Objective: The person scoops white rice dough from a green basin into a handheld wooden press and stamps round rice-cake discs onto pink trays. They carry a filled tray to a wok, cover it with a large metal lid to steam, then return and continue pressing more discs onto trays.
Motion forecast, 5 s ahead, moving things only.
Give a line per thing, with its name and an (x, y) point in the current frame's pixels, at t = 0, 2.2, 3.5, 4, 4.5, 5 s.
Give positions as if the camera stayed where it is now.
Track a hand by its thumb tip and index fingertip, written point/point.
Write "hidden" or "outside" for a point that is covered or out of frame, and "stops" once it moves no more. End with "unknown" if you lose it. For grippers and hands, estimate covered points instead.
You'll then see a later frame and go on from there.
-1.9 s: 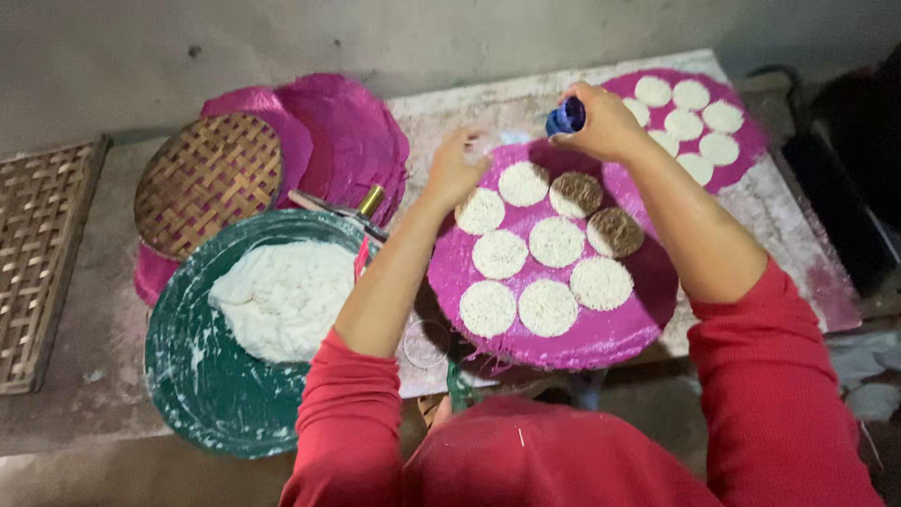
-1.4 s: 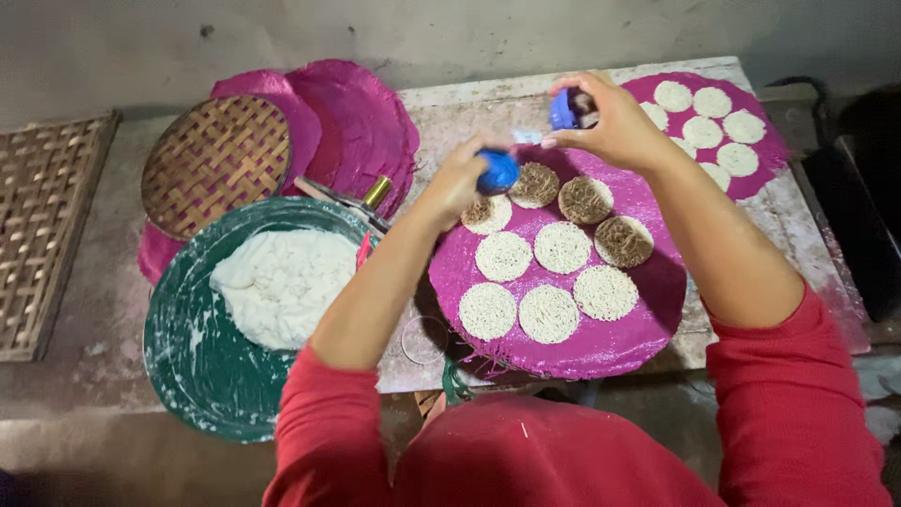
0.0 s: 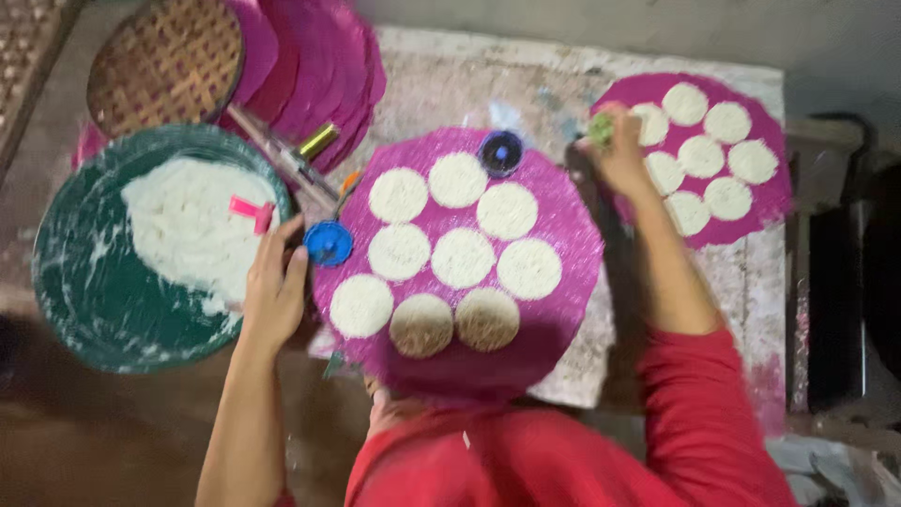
green plastic cap: (602, 131) (533, 380) stops
round light bamboo woven tray: (166, 68) outside (710, 420) (708, 365) (697, 338) (800, 445)
pink mat with nine rice discs: (697, 158) (697, 158) (715, 178) (720, 199) (709, 309) (830, 461)
left hand: (300, 251)/(297, 221) outside (721, 258)/(715, 254) (739, 260)/(742, 249) (715, 400)/(714, 391) (740, 408)/(759, 354)
right hand: (568, 137)/(589, 97) (599, 396)/(657, 354) outside/(746, 499) (739, 466)/(749, 436) (744, 428)/(758, 405) outside

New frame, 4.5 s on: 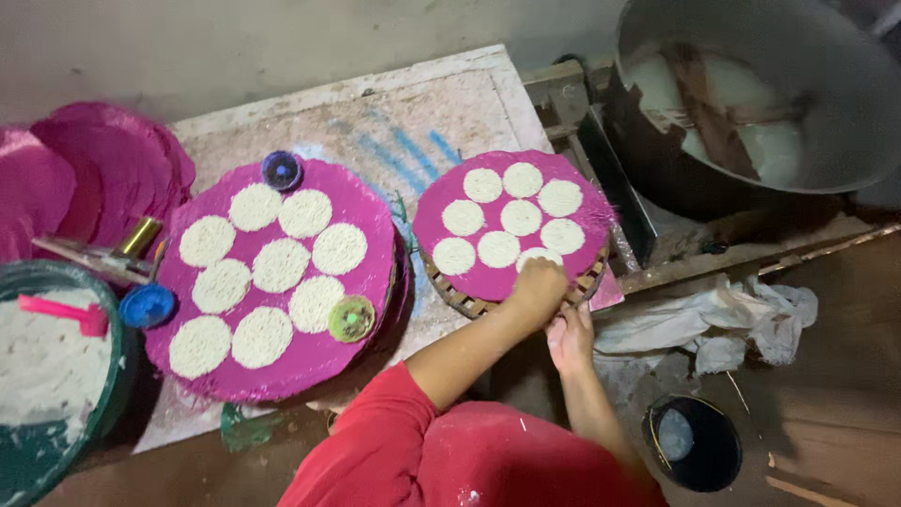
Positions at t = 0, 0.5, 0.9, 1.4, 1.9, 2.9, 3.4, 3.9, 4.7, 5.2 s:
round light bamboo woven tray: (514, 246) (572, 276) (400, 223) (273, 247) (285, 255) (277, 262) (277, 262) (274, 267) (290, 272) (510, 73)
pink mat with nine rice discs: (512, 223) (580, 266) (422, 205) (280, 232) (293, 245) (277, 252) (277, 252) (264, 266) (286, 282) (601, 53)
stack of pink-lined trays with rice discs: (275, 282) (275, 282) (275, 282) (275, 282) (275, 282) (275, 282) (275, 282) (275, 297) (300, 310) (560, 136)
green string sling: (242, 422) (242, 422) (242, 422) (242, 422) (242, 422) (211, 402) (86, 394) (47, 369) (6, 260) (296, 10)
left hand: (555, 288)/(552, 282) (489, 257)/(475, 212) (214, 234)/(235, 207) (153, 337)/(147, 314) (190, 341)/(177, 318) (171, 392)/(188, 381) outside outside outside (333, 76)/(338, 95)
right hand: (566, 292)/(570, 272) (683, 321)/(665, 305) (586, 202)/(561, 183) (387, 174)/(367, 147) (389, 193)/(368, 165) (406, 149)/(409, 136) (369, 101)/(357, 77) (317, 129)/(300, 112) (424, 116)/(397, 78) outside

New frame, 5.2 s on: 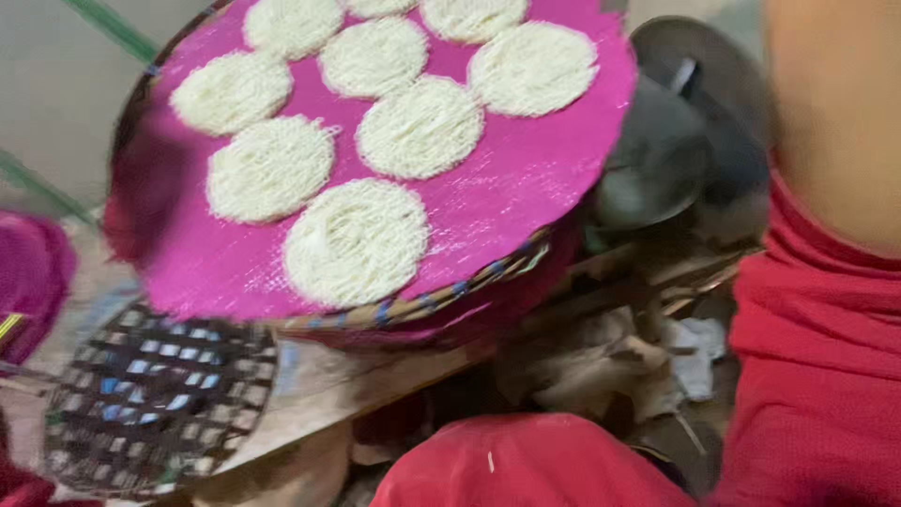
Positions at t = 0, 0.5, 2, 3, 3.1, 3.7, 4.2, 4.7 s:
round light bamboo woven tray: (363, 148) (540, 95) (498, 188) (498, 188) hidden hidden hidden hidden
pink mat with nine rice discs: (373, 127) (600, 63) (534, 78) (534, 78) (534, 78) hidden hidden hidden
stack of pink-lined trays with rice discs: (387, 197) (564, 129) (539, 180) hidden hidden hidden hidden hidden
green string sling: (77, 113) (394, 34) (419, 156) stops
large domed metal lid: (704, 106) (704, 106) (704, 106) (653, 75) (626, 82) (568, 130) (562, 136) (563, 139)
left hand: (153, 163)/(161, 178) (373, 21)/(368, 45) (337, 96)/(314, 81) (574, 221)/(576, 182) (555, 227)/(558, 192) (510, 231)/(507, 200) (509, 225)/(500, 196) (546, 220)/(534, 186)
right hand: (554, 20)/outside outside (792, 98)/(784, 90) (666, 13)/(676, 16) (625, 20)/(639, 17) (552, 65)/(561, 56) (548, 69)/(562, 61) (546, 70)/(560, 63)

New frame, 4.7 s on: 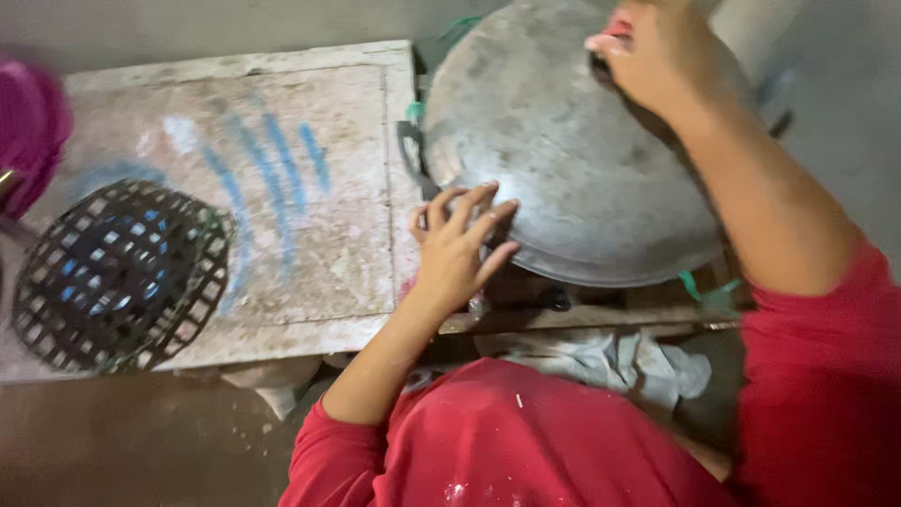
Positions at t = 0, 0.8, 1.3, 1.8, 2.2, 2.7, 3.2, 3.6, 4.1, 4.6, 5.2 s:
dark open-weave round tray: (121, 276) (121, 276) (121, 276) (121, 276) (121, 276) (121, 276) (121, 276) (121, 276) (121, 276) (71, 246) outside
white plastic ring mold: (6, 330) (6, 330) (6, 330) (6, 330) (6, 330) (6, 330) (6, 330) (6, 330) (6, 330) (6, 330) (32, 326)
left hand: (516, 248)/(512, 205) (518, 252)/(519, 211) (418, 231)/(414, 221) (391, 190)/(390, 179) (402, 177)/(396, 163) (395, 190)/(394, 179) (346, 279)/(349, 266) (149, 372)/(153, 358) (71, 345)/(72, 332) (93, 297)/(115, 277) (63, 314)/(73, 290)
right hand: (589, 47)/(615, 39) (604, 47)/(630, 40) (829, 223)/(851, 219) (760, 232)/(751, 237) (748, 222)/(740, 223) (786, 231)/(778, 234) (553, 334)/(563, 326) (345, 324)/(349, 314) (233, 281)/(244, 274) (187, 262)/(190, 256) (131, 232)/(127, 216)

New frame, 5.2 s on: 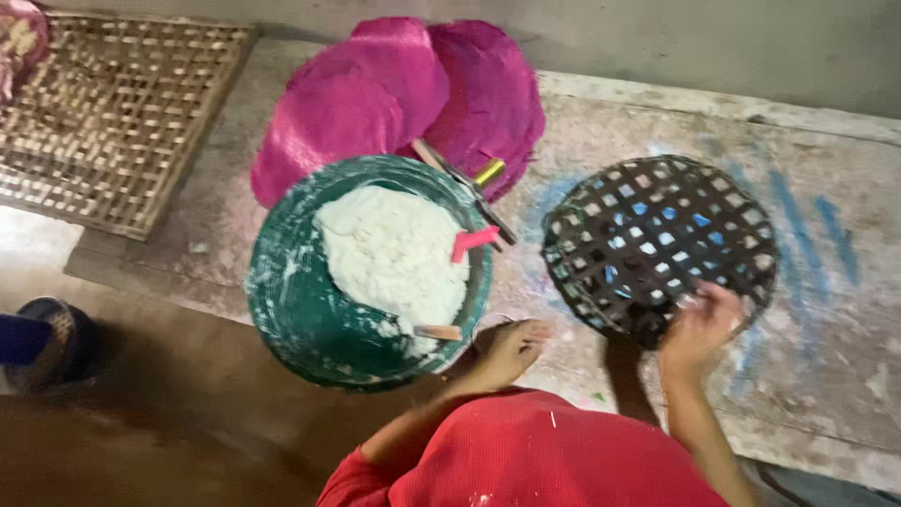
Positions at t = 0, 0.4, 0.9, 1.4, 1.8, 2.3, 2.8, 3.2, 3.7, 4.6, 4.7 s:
dark open-weave round tray: (659, 248) (659, 248) (659, 248) (659, 248) (659, 248) (659, 248) (659, 248) (668, 244) (591, 136) (611, 135) (640, 144)
empty round pink mat: (335, 127) (335, 127) (319, 132) (607, 144) (662, 245) (675, 243) (675, 243) (668, 231) (580, 126) (602, 127) (631, 135)
white plastic ring mold: (503, 341) (507, 341) (521, 344) (535, 348) (576, 329) (559, 330) (573, 297) (726, 411) (677, 272) stops
left hand: (548, 346)/(553, 321) (495, 371)/(502, 343) (470, 375)/(470, 355) (513, 330)/(520, 324) (548, 314)/(561, 329) (532, 312)/(541, 329) (515, 325)/(511, 317) (575, 256)/(563, 233) (500, 215)/(476, 195) (525, 218)/(492, 202) (547, 226)/(508, 212)
right hand: (685, 297)/(700, 282) (462, 152)/(458, 137) (346, 121)/(346, 116) (697, 140)/(703, 101) (763, 256)/(773, 223) (562, 310)/(550, 298) (585, 280)/(579, 269) (722, 378)/(713, 369) (707, 257)/(702, 247) (703, 269)/(716, 256) (648, 299)/(658, 290)

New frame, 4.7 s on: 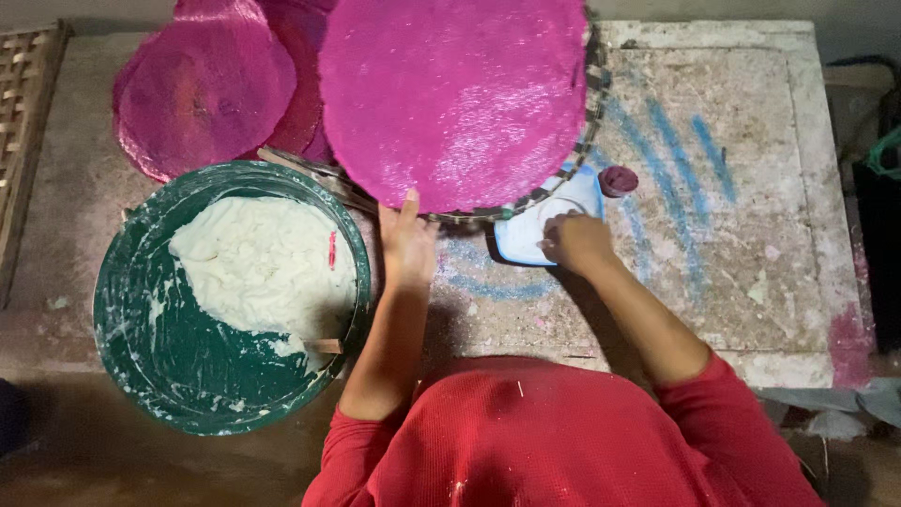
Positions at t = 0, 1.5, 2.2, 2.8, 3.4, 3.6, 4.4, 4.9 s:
dark open-weave round tray: (467, 96) (480, 111) (549, 205) (547, 187) stops
empty round pink mat: (453, 87) (466, 102) (543, 194) (538, 177) stops
white plastic ring mold: (562, 220) (546, 244) (518, 245) (510, 229) stops
wooden press body with brass cylinder: (347, 162) (347, 162) (347, 162) (337, 155) (348, 313) (406, 405) (228, 339) (109, 357)
wooden press plunger with white piston: (317, 175) (317, 175) (317, 175) (310, 172) (371, 342) (433, 478) (176, 265) (66, 298)
wooden-handled dough scraper: (324, 345) (324, 345) (324, 345) (324, 345) (324, 345) (324, 345) (324, 345) (264, 313)
left hand: (414, 196)/(380, 187) (418, 212)/(388, 186) (496, 267)/(481, 246) (423, 327)/(422, 303) (415, 335)/(408, 278) (435, 431)/(447, 371) (247, 344)/(260, 332) (148, 328)/(131, 328)
right hand: (542, 246)/(551, 234) (561, 244)/(556, 234) (535, 276)/(529, 268) (368, 197)/(361, 164) (469, 309)/(458, 272) (484, 364)/(456, 336) (245, 210)/(199, 204) (292, 307)/(297, 295)

